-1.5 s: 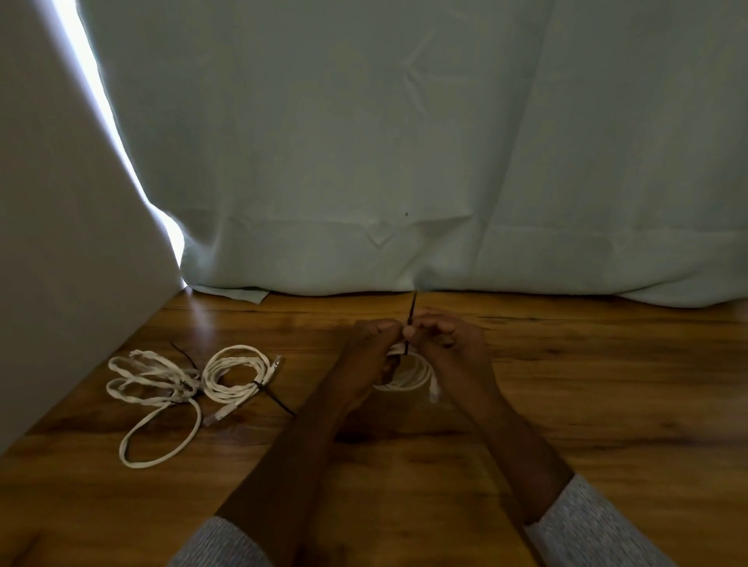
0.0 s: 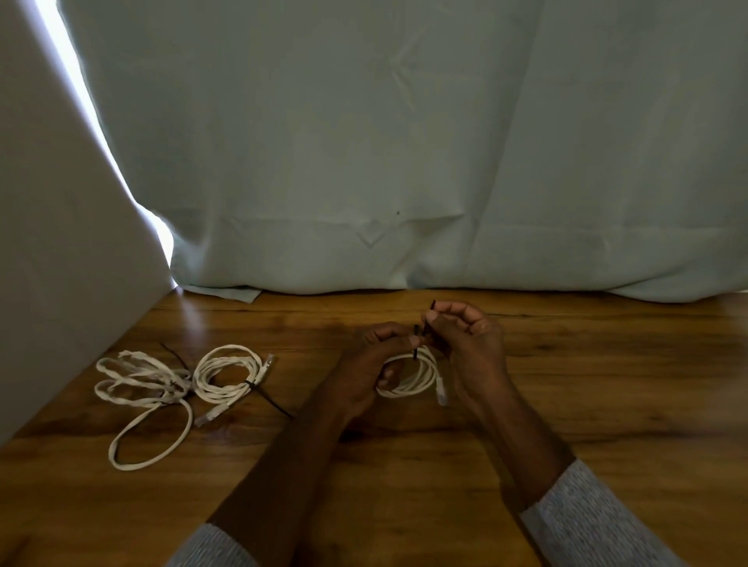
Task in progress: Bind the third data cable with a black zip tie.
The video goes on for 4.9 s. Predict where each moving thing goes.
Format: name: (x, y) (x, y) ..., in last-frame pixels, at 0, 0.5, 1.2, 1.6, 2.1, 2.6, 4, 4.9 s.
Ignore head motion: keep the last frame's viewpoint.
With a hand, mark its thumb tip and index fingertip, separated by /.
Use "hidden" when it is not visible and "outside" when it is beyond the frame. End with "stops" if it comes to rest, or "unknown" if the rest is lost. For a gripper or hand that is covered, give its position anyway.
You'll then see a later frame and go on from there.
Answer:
coiled white data cable: (410, 372) (407, 371) (416, 365) (418, 368) (429, 385) (417, 368) stops
black zip tie: (423, 330) (417, 340) (431, 352) (438, 358) (441, 360) (445, 362) (421, 346) (435, 332)
left hand: (417, 340)/(423, 345) (413, 332)/(420, 343) (403, 318)/(423, 331) (409, 321)/(426, 338) (438, 357)/(448, 355) (397, 311)/(420, 336) (412, 363)/(425, 347) (411, 338)/(416, 349)
right hand: (429, 316)/(432, 308) (419, 338)/(414, 328) (426, 346)/(423, 335) (424, 351)/(416, 350) (430, 356)/(418, 361) (423, 346)/(407, 345) (441, 370)/(424, 369) (447, 321)/(449, 320)

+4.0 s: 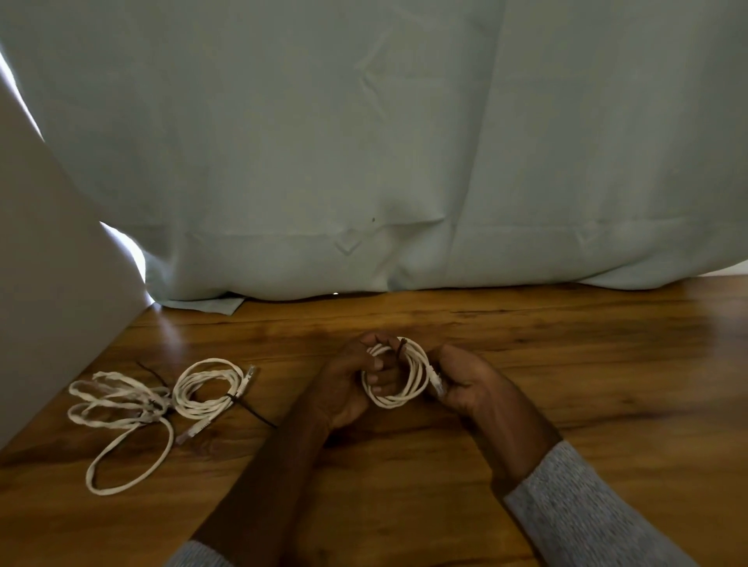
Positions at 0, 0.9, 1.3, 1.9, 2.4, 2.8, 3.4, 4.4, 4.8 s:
coiled white data cable: (397, 372) (396, 368) (390, 372) (392, 371) (395, 374) (393, 372) (392, 374) (386, 366) (386, 360)
black zip tie: (402, 347) (413, 333) (393, 333) (395, 334) (396, 336) (394, 333) (393, 334) hidden hidden
left hand: (391, 365)/(403, 349) (390, 340)/(395, 351) (385, 338)/(391, 345) (384, 339)/(390, 344) (390, 341)/(398, 349) (386, 338)/(393, 346) (390, 340)/(395, 348) (384, 335)/(389, 341) (391, 326)/(393, 338)
right hand: (423, 370)/(406, 370) (425, 322)/(427, 320) (398, 339)/(392, 325) (402, 336)/(399, 327) (399, 337)/(394, 331) (399, 337)/(395, 330) (396, 339)/(398, 325) (393, 336)/(391, 327) (403, 322)/(396, 318)

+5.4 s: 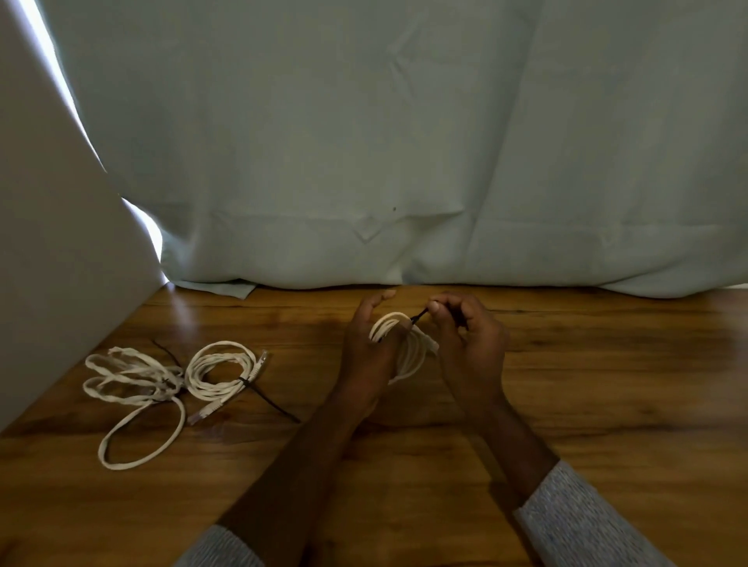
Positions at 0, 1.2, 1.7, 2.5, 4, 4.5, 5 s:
coiled white data cable: (400, 345) (403, 364) (408, 370) (410, 373) (355, 397) (374, 401) (622, 457)
coiled white data cable: (221, 372) (221, 372) (221, 372) (221, 372) (221, 368) (274, 364) (502, 397)
black zip tie: (420, 316) (410, 331) (416, 326) (429, 311) (375, 346) (396, 342) (670, 392)
left hand: (407, 319)/(396, 296) (398, 325)/(406, 334) (401, 325)/(411, 335) (410, 334)/(414, 337) (237, 376)/(238, 380) (288, 390)/(291, 366) (508, 442)/(511, 413)
right hand: (439, 302)/(433, 299) (417, 317)/(411, 320) (421, 317)/(416, 323) (423, 315)/(420, 326) (365, 380)/(374, 387) (386, 378)/(394, 383) (646, 436)/(661, 449)

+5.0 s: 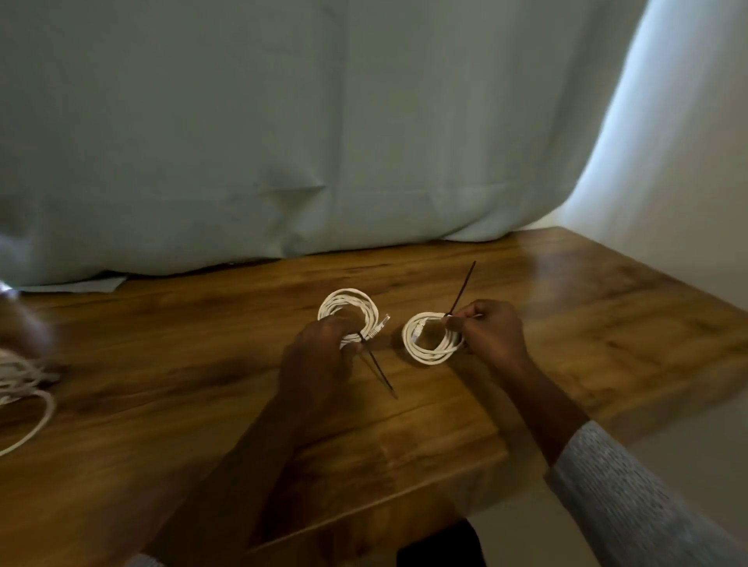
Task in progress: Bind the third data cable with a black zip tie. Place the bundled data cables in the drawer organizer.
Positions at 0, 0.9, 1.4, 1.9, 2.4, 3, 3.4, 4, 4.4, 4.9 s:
coiled white data cable: (431, 338) outside (624, 382) (613, 374) (613, 374) (613, 374) (613, 374) (608, 373) (734, 446) (730, 523)
coiled white data cable: (349, 317) (684, 408) (558, 348) (544, 348) (543, 349) (543, 349) (543, 349) (556, 355) (703, 469) outside
black zip tie: (460, 291) outside (668, 349) (647, 350) (647, 350) (647, 350) (647, 350) (724, 390) outside hidden
wooden drawer: (608, 397) (608, 397) (608, 397) (608, 397) (589, 428) outside outside stops
left hand: (358, 348)/(359, 328) (701, 447)/(700, 421) (566, 375)/(567, 355) (549, 394)/(543, 356) (556, 476)/(538, 396) outside (546, 377)/(545, 363) (554, 379)/(541, 364) (689, 495)/(666, 464) outside/(639, 548)
right hand: (446, 322)/(453, 327) outside (649, 376)/(655, 388) (673, 432)/(664, 439) (618, 436)/(568, 445) outside (666, 411)/(668, 413) (610, 399)/(607, 370) (735, 475)/(726, 444) outside

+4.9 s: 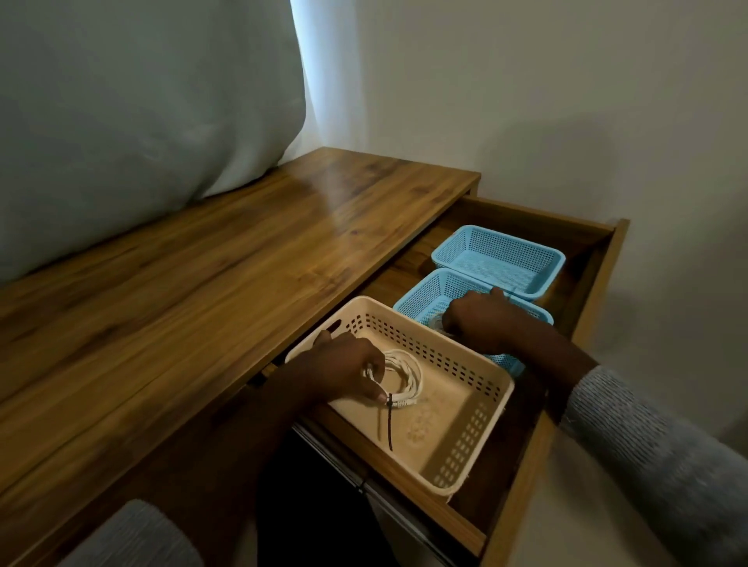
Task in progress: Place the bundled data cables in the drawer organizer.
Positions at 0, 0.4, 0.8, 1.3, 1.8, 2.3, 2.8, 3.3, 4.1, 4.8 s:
coiled white data cable: (437, 324) (462, 339) hidden hidden hidden hidden hidden hidden (462, 328) (462, 328)
loosely bundled flat white cable: hidden hidden hidden outside outside outside outside outside (406, 209) (492, 249)
left hand: (387, 396)/(382, 376) (378, 365)/(374, 341) (256, 310)/(236, 325) outside outside outside outside outside (365, 234)/(357, 246) (429, 261)/(414, 269)
right hand: (453, 334)/(465, 338) (422, 322)/(446, 320) (293, 288)/(298, 289) outside outside outside outside outside (415, 226)/(422, 218) (492, 263)/(505, 257)

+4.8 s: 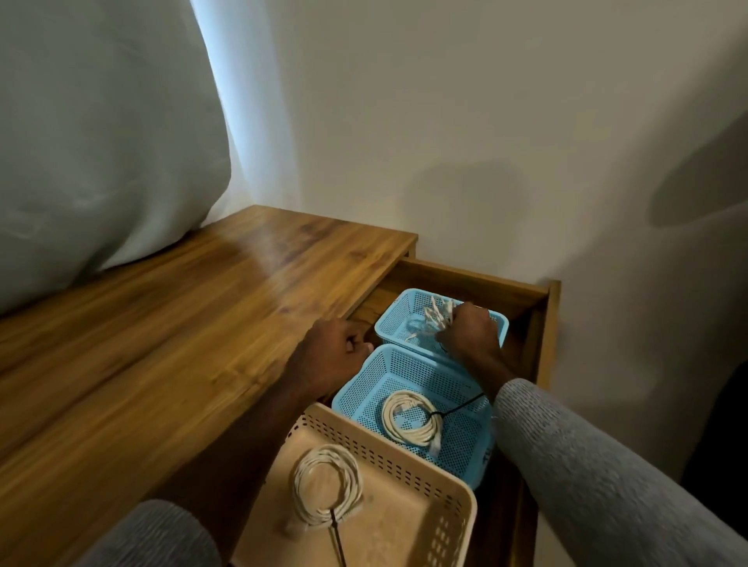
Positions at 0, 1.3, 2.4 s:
loosely bundled flat white cable: (435, 319) (470, 343) hidden
wooden drawer: (540, 380) (533, 462) (328, 391)
left hand: (368, 346)/(353, 357) outside (251, 497)/(273, 441)
right hand: (437, 334)/(449, 326) (519, 502)/(529, 453) (287, 429)/(320, 364)

